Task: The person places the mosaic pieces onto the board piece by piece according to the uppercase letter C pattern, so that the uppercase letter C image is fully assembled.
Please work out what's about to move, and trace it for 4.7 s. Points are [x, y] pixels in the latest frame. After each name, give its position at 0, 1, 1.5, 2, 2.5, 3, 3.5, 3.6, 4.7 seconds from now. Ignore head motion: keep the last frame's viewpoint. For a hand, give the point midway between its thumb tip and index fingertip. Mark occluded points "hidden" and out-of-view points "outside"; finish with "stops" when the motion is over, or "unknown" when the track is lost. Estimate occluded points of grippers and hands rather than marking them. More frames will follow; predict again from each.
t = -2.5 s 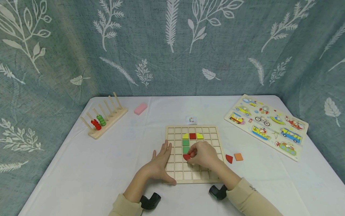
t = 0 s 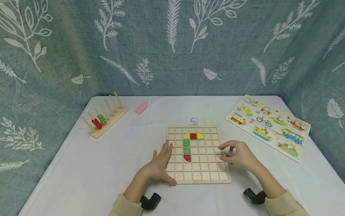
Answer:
orange square mosaic piece: [239, 157] [239, 157] [240, 158] [240, 158] [240, 158] [240, 157] [235, 157] [234, 157] [219, 157]
right hand: [211, 152] [225, 156] [229, 157] [230, 157] [231, 157] [230, 157] [227, 156] [225, 157] [210, 156]

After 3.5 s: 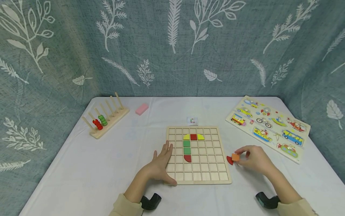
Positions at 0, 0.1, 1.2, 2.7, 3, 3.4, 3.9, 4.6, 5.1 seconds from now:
orange square mosaic piece: [236, 157] [234, 158] [219, 157] [198, 158] stops
right hand: [228, 157] [226, 157] [211, 157] [189, 158] stops

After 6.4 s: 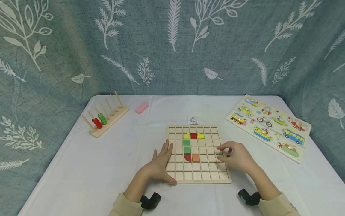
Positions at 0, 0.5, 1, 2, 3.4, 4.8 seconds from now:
red quarter-circle mosaic piece: [231, 159] [231, 159] [231, 159] [231, 159] [231, 159] [214, 157]
right hand: [209, 152] [217, 154] [220, 155] [222, 158] [222, 158] [205, 156]

